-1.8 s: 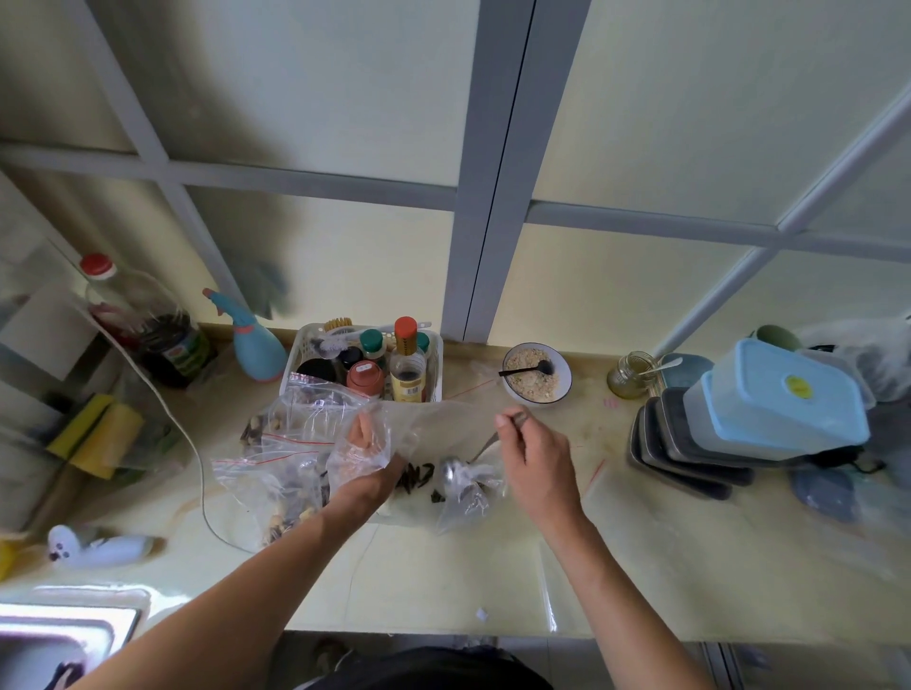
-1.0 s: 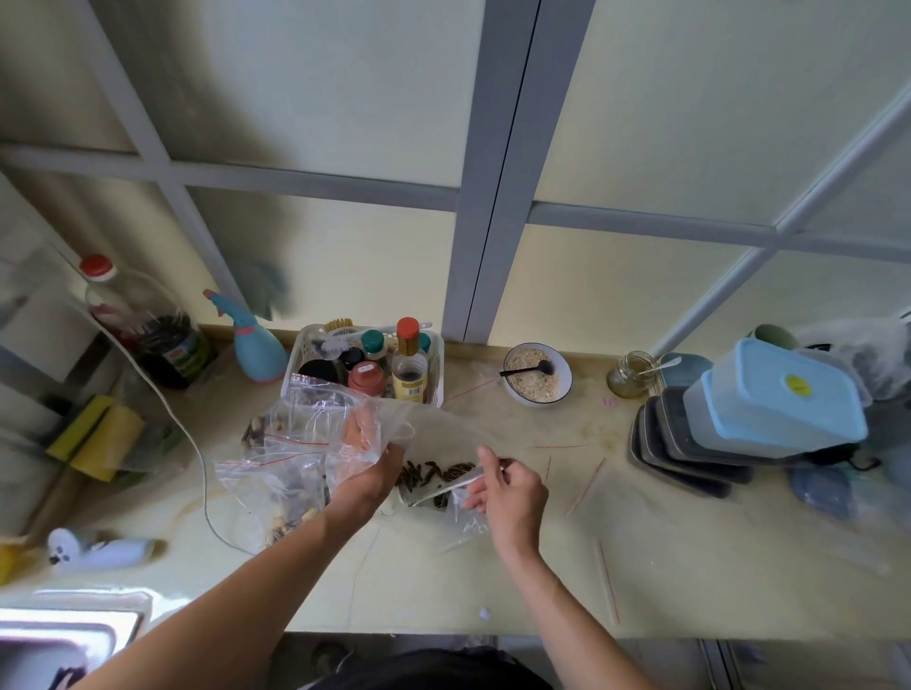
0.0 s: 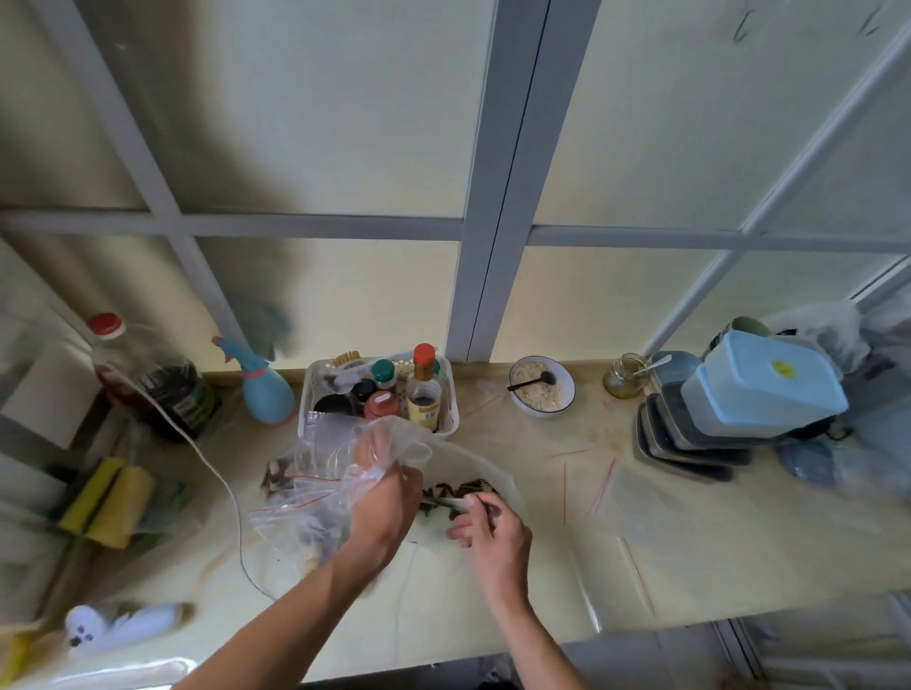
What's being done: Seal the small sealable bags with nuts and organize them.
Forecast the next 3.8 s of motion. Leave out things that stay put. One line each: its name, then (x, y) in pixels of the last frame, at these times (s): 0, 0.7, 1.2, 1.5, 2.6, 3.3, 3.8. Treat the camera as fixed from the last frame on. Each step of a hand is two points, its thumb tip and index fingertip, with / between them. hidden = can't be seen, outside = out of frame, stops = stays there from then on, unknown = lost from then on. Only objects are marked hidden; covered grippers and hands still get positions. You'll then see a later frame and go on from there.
large clear plastic bag with green marking: (441, 487) (437, 509) (445, 526) (436, 524) (446, 521) (455, 520) (457, 532)
metal spoon: (453, 504) (482, 500) (477, 527) (490, 527) (505, 530) (509, 523) (529, 513)
left hand: (413, 455)/(424, 463) (395, 474)/(364, 414) (429, 510)/(452, 484) (395, 490)/(397, 452) (424, 503)/(430, 455) (409, 508)/(402, 495) (443, 533)/(433, 472)
right hand: (474, 500)/(464, 505) (518, 493)/(508, 503) (504, 520)/(492, 531) (530, 526)/(515, 537) (543, 527)/(528, 537) (528, 546)/(519, 538) (571, 523)/(562, 516)

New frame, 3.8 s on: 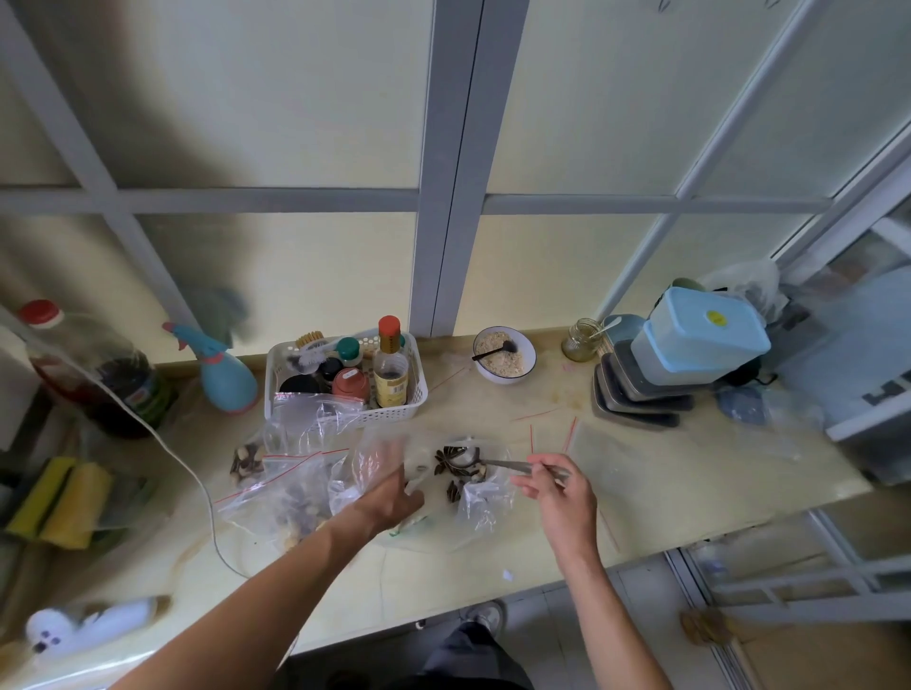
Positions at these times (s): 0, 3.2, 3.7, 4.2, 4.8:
large clear plastic bag with green marking: (434, 492) (420, 475) (426, 467) (431, 473) (428, 464)
metal spoon: (501, 465) (437, 503) (419, 486) (420, 470) (423, 451)
left hand: (421, 495)/(406, 439) (398, 476)/(397, 476) (429, 516)/(427, 476) (426, 473)/(416, 482) (414, 435)/(408, 464)
right hand: (540, 470)/(531, 465) (447, 521)/(455, 512) (416, 482)/(424, 493) (496, 458)/(517, 448) (491, 437)/(492, 437)

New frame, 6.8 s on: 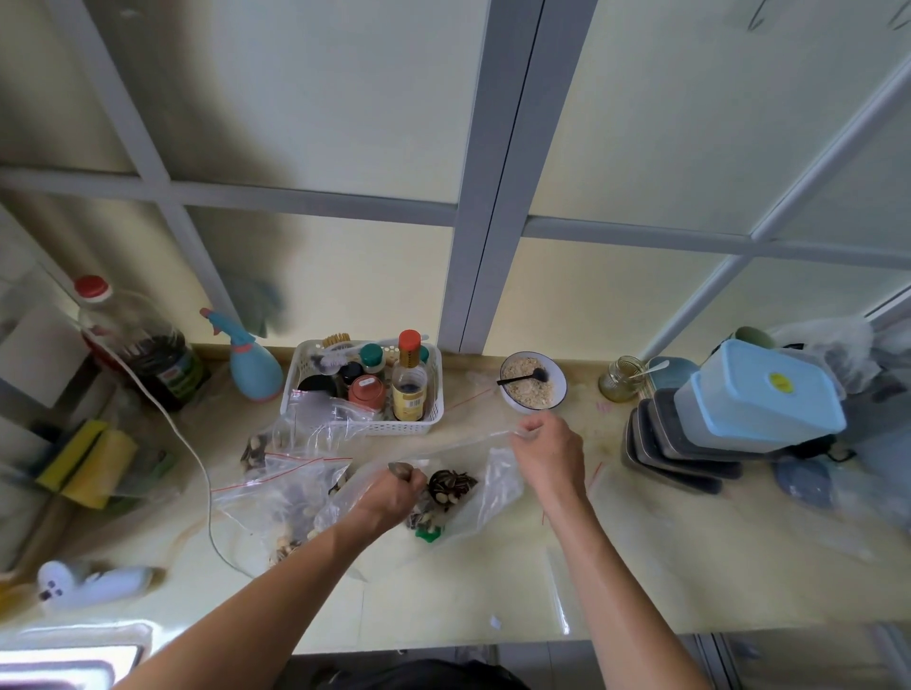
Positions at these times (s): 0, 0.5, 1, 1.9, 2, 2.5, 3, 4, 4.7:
large clear plastic bag with green marking: (444, 487) (423, 503) (426, 495) (459, 494) (458, 495) (464, 490) (464, 482) (453, 488) (444, 501)
metal spoon: (427, 481) (431, 467) (457, 477) (507, 495) (509, 496) (537, 488) (522, 472) (499, 455) (482, 507)
small clear zip bag with seeds: (417, 518) hidden hidden (442, 497) (444, 497) (446, 501) (447, 499) (443, 497) (434, 506)
left hand: (416, 471)/(415, 491) (433, 480)/(425, 490) (440, 481)/(435, 477) (420, 464)/(424, 482) (423, 470)/(424, 473) (436, 476)/(442, 465) (444, 471)/(450, 465) (429, 473)/(437, 462) (416, 480)/(423, 484)
right hand: (519, 435)/(523, 429) (445, 482)/(429, 456) (431, 470)/(426, 463) (535, 492)/(522, 492) (542, 499)/(529, 498) (607, 492)/(581, 496) (578, 460)/(557, 468) (541, 469)/(527, 460) (501, 476)/(497, 499)

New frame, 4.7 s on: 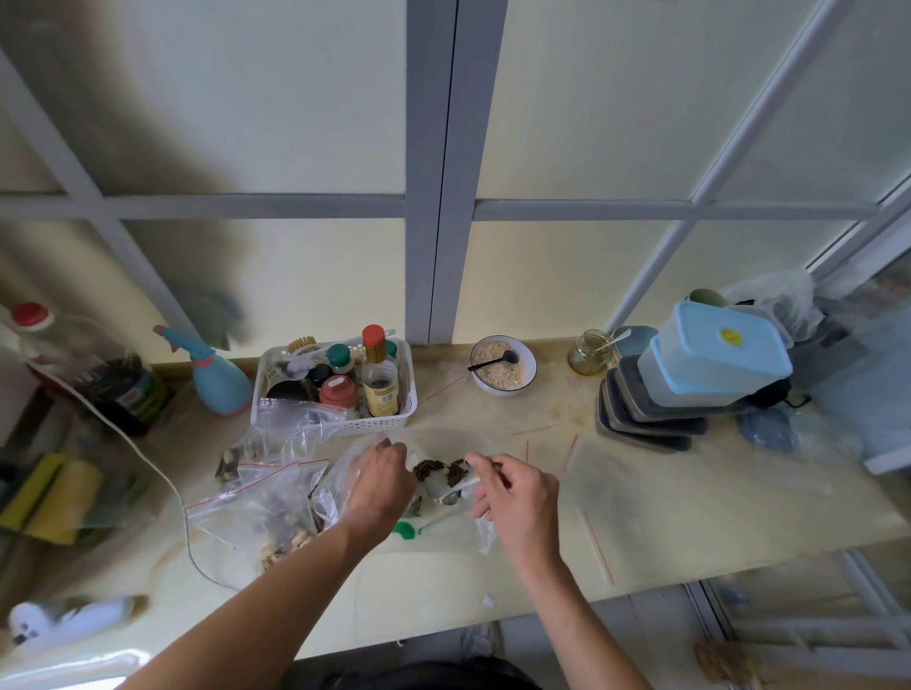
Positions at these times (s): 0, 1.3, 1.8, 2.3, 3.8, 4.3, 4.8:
large clear plastic bag with green marking: (424, 489) (422, 455) (407, 456) (411, 459) (416, 493) (417, 487) (405, 488)
metal spoon: (458, 488) (453, 468) (433, 473) (470, 474) (453, 487) (450, 475) (428, 474)
left hand: (394, 472)/(401, 475) (393, 457)/(389, 435) (378, 454)/(383, 431) (385, 458)/(382, 439) (388, 476)/(391, 467) (402, 486)/(418, 455) (421, 499)/(422, 487)
right hand: (474, 456)/(472, 479) (510, 464)/(487, 467) (483, 478)/(462, 479) (524, 469)/(505, 470) (498, 471)/(478, 483) (497, 465)/(477, 473) (410, 485)/(417, 491)

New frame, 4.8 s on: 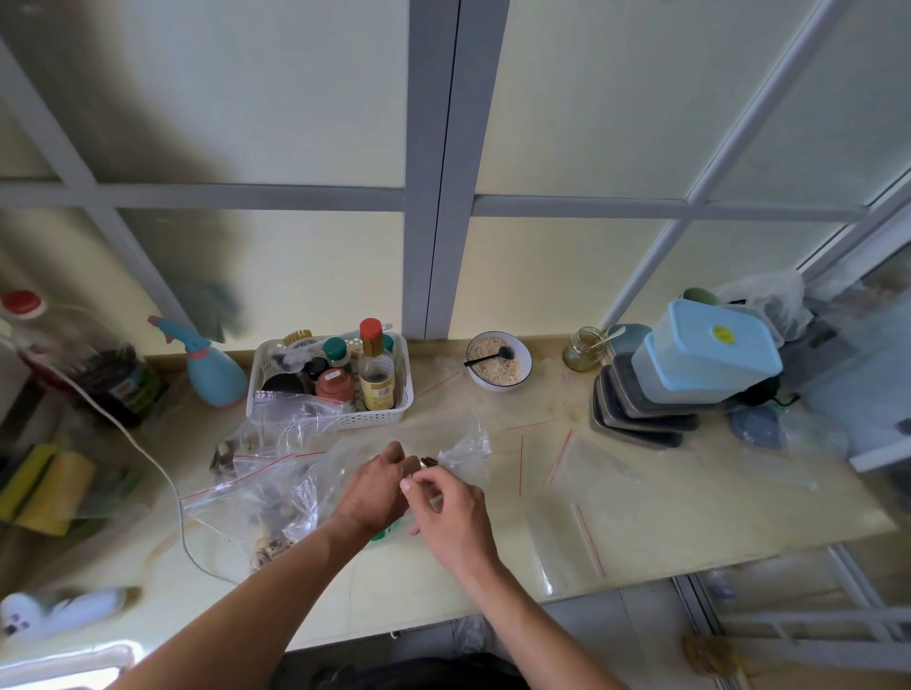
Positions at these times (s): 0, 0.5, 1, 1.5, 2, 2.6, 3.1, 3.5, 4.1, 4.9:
large clear plastic bag with green marking: (401, 481) (390, 478) (400, 476) (386, 478) (370, 494) (391, 494) (413, 487) (417, 487) (405, 493) (408, 502)
metal spoon: (424, 467) (409, 452) (393, 456) (399, 458) (390, 466) (386, 466) (395, 458) (408, 461) (427, 466) (456, 473)
small clear zip bag with seeds: hidden hidden (384, 501) (397, 504) (394, 515) (403, 513) (401, 512) (399, 512) (396, 511) (411, 491)
left hand: (417, 491)/(418, 481) (408, 472)/(410, 467) (386, 460)/(385, 471) (395, 458)/(392, 472) (382, 472)/(384, 479) (376, 474)/(375, 478) (395, 470)/(394, 472) (398, 485)/(400, 487) (379, 493)/(378, 476) (415, 494)/(406, 462)
right hand: (407, 477)/(414, 483) (394, 454)/(409, 475) (479, 461)/(484, 458) (445, 428)/(457, 441) (423, 440)/(433, 458) (481, 432)/(484, 452) (404, 496)/(393, 462) (377, 463)/(372, 457) (448, 477)/(443, 469) (518, 462)/(502, 469)

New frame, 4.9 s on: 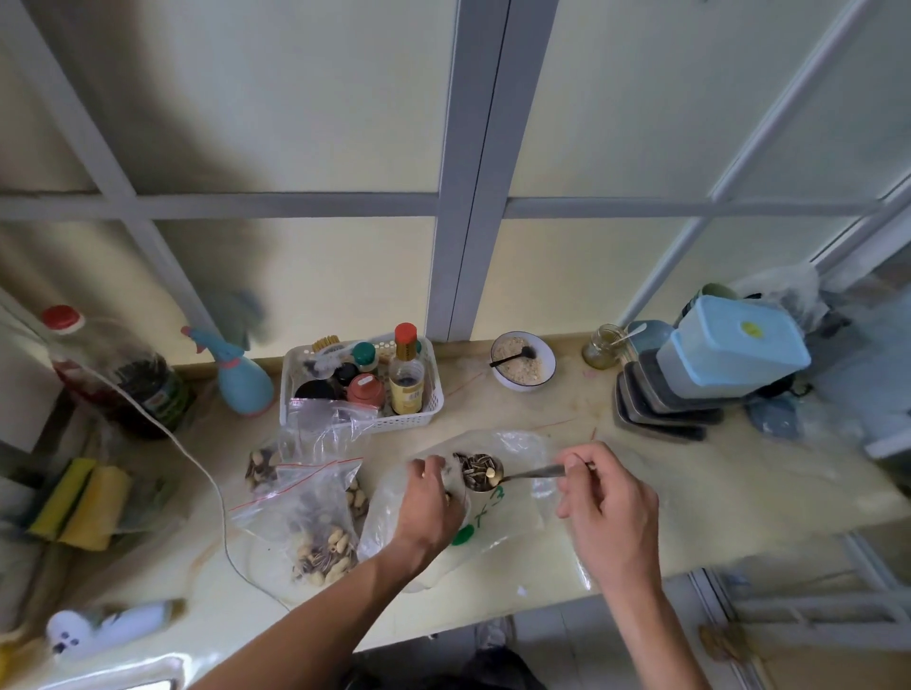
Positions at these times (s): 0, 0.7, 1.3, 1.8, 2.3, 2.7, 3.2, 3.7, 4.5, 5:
large clear plastic bag with green marking: (463, 505) (461, 508) (461, 508) (461, 508) (461, 508) (461, 508) (461, 508) (461, 508) (444, 527) (457, 517)
metal spoon: (515, 475) (484, 482) (472, 498) (473, 496) (525, 472) (483, 488) (509, 487) (460, 509) (435, 510) hidden
small clear zip bag with seeds: (454, 494) (463, 493) (451, 490) (446, 481) (441, 484) (440, 485) (434, 500) (424, 506) (407, 501) (412, 492)
left hand: (458, 496)/(446, 464) (458, 499)/(454, 469) (462, 500)/(449, 466) (436, 495)/(432, 466) (428, 493)/(423, 469) (451, 499)/(438, 485) (413, 506)/(419, 497) (408, 529)/(417, 514) (447, 529)/(441, 496) (436, 494)/(425, 493)
right hand: (576, 462)/(563, 470) (508, 485)/(496, 482) (475, 510)/(459, 490) (489, 524)/(463, 513) (543, 460)/(543, 468) (492, 477)/(497, 491) (518, 490)/(519, 489) (493, 500)/(478, 510) (458, 503)/(445, 522) (509, 494)/(510, 467)

